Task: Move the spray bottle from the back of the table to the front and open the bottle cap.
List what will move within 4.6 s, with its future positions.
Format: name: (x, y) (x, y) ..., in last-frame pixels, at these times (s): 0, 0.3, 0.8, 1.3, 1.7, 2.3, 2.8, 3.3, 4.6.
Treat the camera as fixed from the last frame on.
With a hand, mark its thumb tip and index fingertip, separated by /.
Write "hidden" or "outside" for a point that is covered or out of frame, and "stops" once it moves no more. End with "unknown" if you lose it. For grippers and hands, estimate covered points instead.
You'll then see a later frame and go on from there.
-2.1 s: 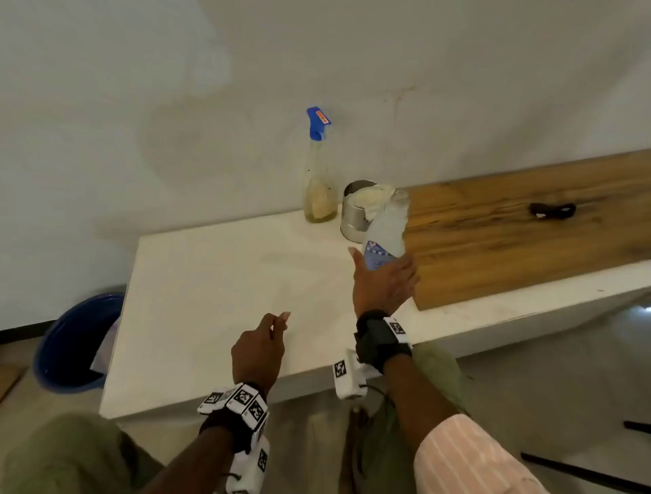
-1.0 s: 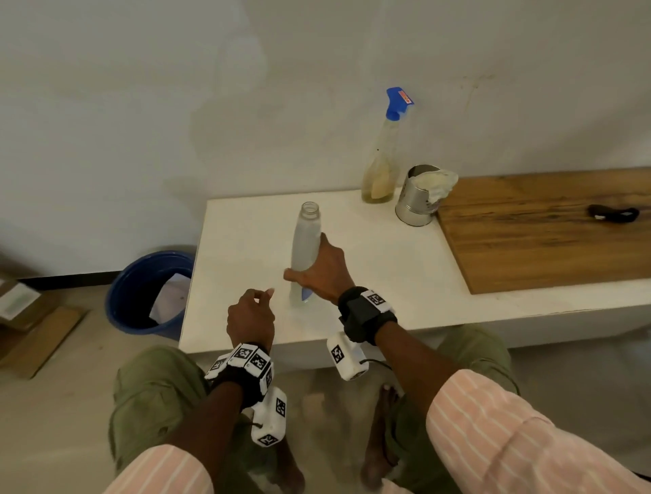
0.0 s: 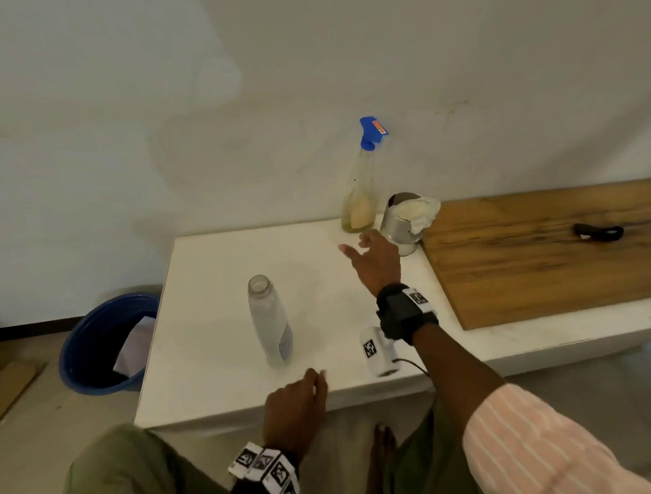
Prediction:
yellowish empty clear bottle: (360, 196) (360, 196) (350, 202) (359, 245) (326, 311) (345, 311) (349, 316) (354, 319) (363, 319)
blue spray nozzle: (372, 132) (372, 132) (369, 144) (375, 177) (339, 252) (359, 258) (373, 260) (380, 267) (374, 259)
left hand: (327, 382)/(317, 400) (365, 330)/(340, 312) (358, 330)/(340, 328) (349, 331)/(337, 322) (331, 364)/(319, 382) (318, 331)/(316, 304) (375, 276)/(356, 260) (375, 278)/(359, 261) (376, 276)/(352, 255)
right hand: (340, 245)/(358, 240) (335, 187)/(380, 176) (333, 199)/(359, 193) (340, 242)/(365, 228) (308, 310)/(328, 290) (324, 311)/(347, 288) (335, 301)/(349, 282) (352, 293)/(361, 291) (351, 300)/(362, 291)

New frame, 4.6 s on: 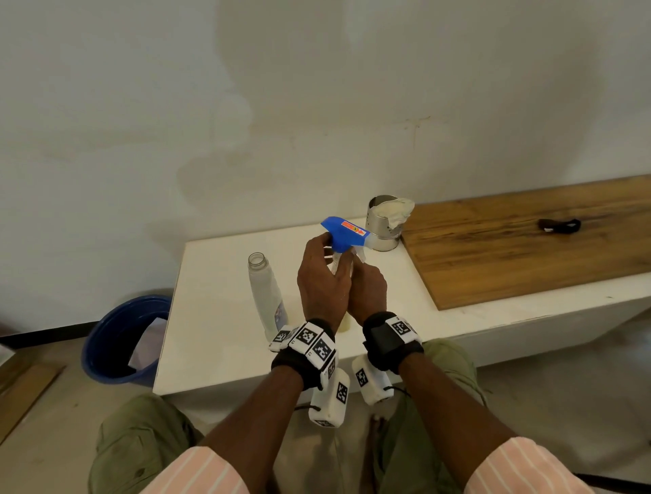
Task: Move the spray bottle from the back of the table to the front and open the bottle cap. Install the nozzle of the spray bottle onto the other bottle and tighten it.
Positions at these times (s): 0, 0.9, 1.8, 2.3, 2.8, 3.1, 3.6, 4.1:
clear Colin bottle with blue label: (267, 296) (267, 296) (267, 296) (267, 296) (267, 296) (268, 302) (269, 302) (274, 314)
yellowish empty clear bottle: (345, 293) (347, 292) (331, 282) (309, 286) (271, 293) stops
blue spray nozzle: (345, 232) (322, 200) (161, 144) (112, 174) outside (36, 152) (232, 179) (256, 249)
left hand: (349, 249)/(330, 235) (330, 218)/(315, 203) (189, 152)/(177, 139) (136, 178)/(124, 166) (31, 177)/(26, 162) (69, 166)/(60, 150) (240, 199)/(221, 187) (261, 265)/(247, 252)
right hand: (334, 276)/(344, 270) (323, 263)/(333, 252) (315, 251)/(340, 245) (303, 237)/(329, 226) (243, 276)/(270, 250) (246, 271)/(263, 253) (249, 270)/(261, 259) (257, 274)/(266, 271)

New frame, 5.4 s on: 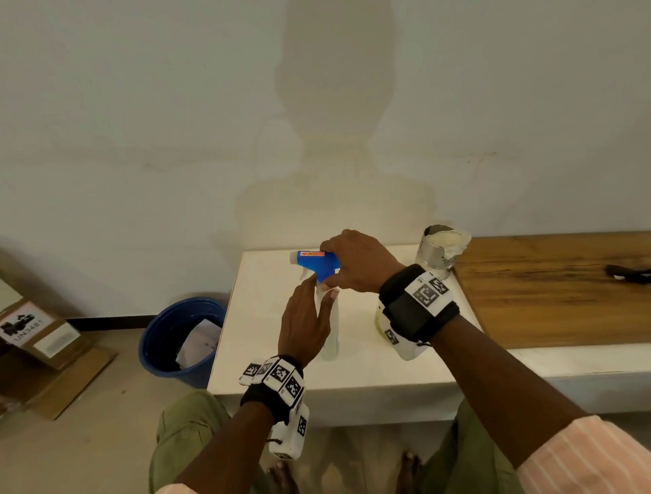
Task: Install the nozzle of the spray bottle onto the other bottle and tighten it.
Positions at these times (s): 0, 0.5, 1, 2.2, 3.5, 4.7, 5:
blue spray nozzle: (317, 263) (321, 257) (328, 260) (332, 266) stops
left hand: (331, 292)/(320, 276) (331, 297)/(322, 281) (334, 301)/(320, 285) (334, 303)/(323, 289) (332, 299)/(328, 281) (329, 293)/(325, 288) (331, 300)/(327, 294)
right hand: (319, 276)/(321, 252) (309, 280)/(326, 249) (309, 274)/(339, 248) (311, 279)/(339, 277) (323, 276)/(340, 270) (326, 274)/(333, 272) (321, 281)/(336, 274)

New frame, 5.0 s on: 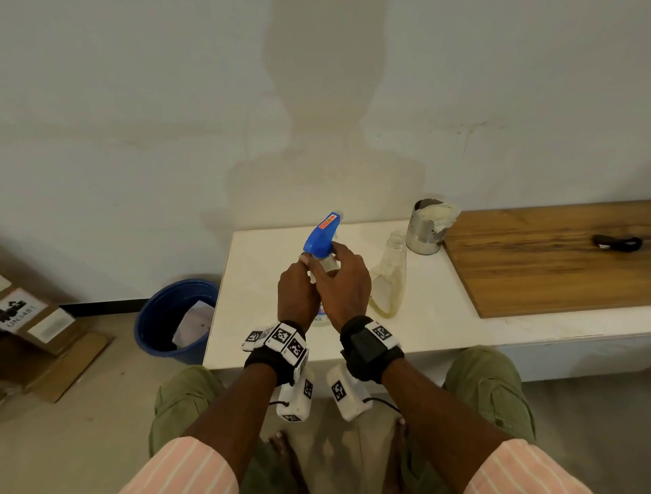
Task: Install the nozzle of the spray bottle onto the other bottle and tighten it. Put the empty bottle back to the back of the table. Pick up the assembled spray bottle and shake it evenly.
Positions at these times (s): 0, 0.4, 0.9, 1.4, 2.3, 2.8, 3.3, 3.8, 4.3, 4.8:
clear Colin bottle with blue label: (321, 293) (322, 292) (323, 279) (323, 279) (323, 279) (323, 279) (323, 279) (323, 295) (315, 339) (314, 327)
yellowish empty clear bottle: (390, 276) (390, 276) (390, 276) (350, 319) (224, 228) (234, 229) stops
blue spray nozzle: (322, 235) (322, 235) (321, 233) (321, 233) (321, 233) (321, 233) (321, 233) (328, 233) (301, 258) (298, 246)
left hand: (321, 273)/(316, 268) (323, 276)/(316, 256) (331, 284)/(307, 289) (314, 282)/(298, 282) (224, 279)/(219, 283) (233, 273)/(223, 277) (317, 287)/(293, 265) (335, 307)/(320, 314) (307, 337)/(297, 338) (304, 318)/(301, 325)
right hand: (309, 254)/(325, 247) (312, 264)/(332, 258) (371, 248)/(422, 244) (327, 293)/(352, 300) (207, 212)/(233, 210) (213, 217)/(241, 195) (260, 259)/(287, 244) (304, 234)/(321, 244) (283, 249)/(290, 275) (278, 240)/(287, 262)

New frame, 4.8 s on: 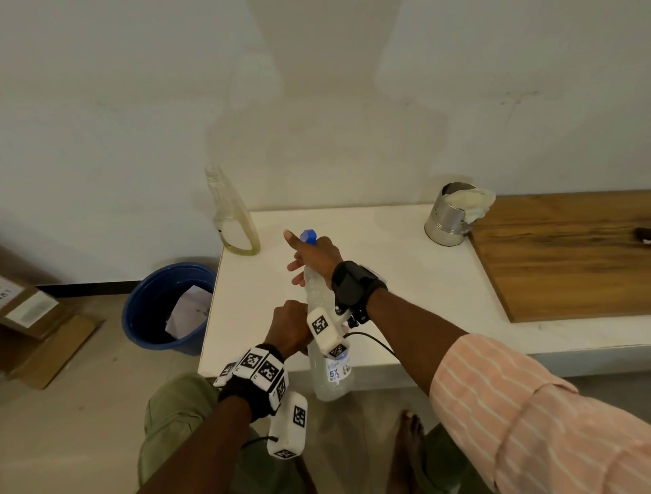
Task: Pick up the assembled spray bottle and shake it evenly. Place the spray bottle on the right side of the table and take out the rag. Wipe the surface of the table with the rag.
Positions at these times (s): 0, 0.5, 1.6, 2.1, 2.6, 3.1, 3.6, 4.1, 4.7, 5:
clear Colin bottle with blue label: (325, 331) (378, 340) (373, 405) (405, 438) (411, 336) (495, 253) (486, 251) (497, 246) stops
blue spray nozzle: (308, 238) (386, 245) (388, 300) (466, 324) (454, 248) (542, 189) (538, 192) (546, 188) stops
small off-white rag: (472, 202) (472, 202) (472, 202) (472, 202) (472, 202) (472, 202) (472, 202) (472, 202) (460, 194) (385, 182)
left hand: (315, 323)/(311, 332) (376, 351)/(367, 339) (371, 405)/(372, 399) (415, 415)/(416, 411) (430, 357)/(417, 332) (493, 287)/(453, 255) (465, 276)/(437, 264) (402, 312)/(381, 261) (380, 277)/(364, 251) (364, 271)/(341, 239)
right hand: (285, 232)/(294, 256) (369, 233)/(369, 264) (370, 284)/(368, 314) (451, 300)/(445, 331) (414, 268)/(436, 267) (513, 199)/(535, 195) (496, 202)/(542, 193) (436, 208)/(454, 203) (468, 192)/(485, 181) (394, 201)/(388, 179)

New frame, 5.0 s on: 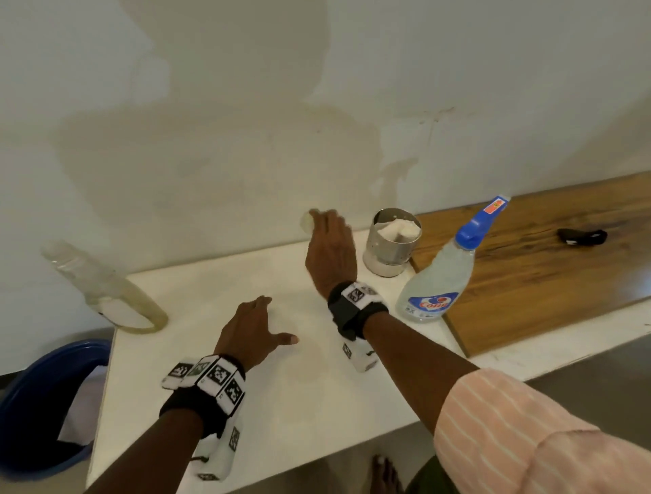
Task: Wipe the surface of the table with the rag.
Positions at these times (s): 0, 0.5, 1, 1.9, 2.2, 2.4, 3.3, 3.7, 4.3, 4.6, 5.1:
small off-white rag: (310, 221) (292, 278) (302, 255) (352, 245) (305, 292) (346, 281) hidden hidden hidden hidden hidden
left hand: (300, 335)/(268, 294) (280, 350)/(253, 278) (280, 349)/(257, 283) (281, 350)/(258, 299) (284, 350)/(253, 289) (280, 375)/(241, 305) (307, 414)/(278, 325) (300, 457)/(262, 349) (346, 462)/(307, 358) (356, 462)/(321, 356) (272, 492)/(246, 374)
right hand: (323, 244)/(312, 219) (283, 305)/(286, 278) (272, 273)/(285, 254) (319, 258)/(345, 245) (286, 319)/(293, 288) (314, 302)/(336, 281) (325, 310)/(349, 286) (300, 402)/(311, 351) (352, 351)/(376, 321) (400, 365)/(429, 344) (298, 442)/(306, 392)

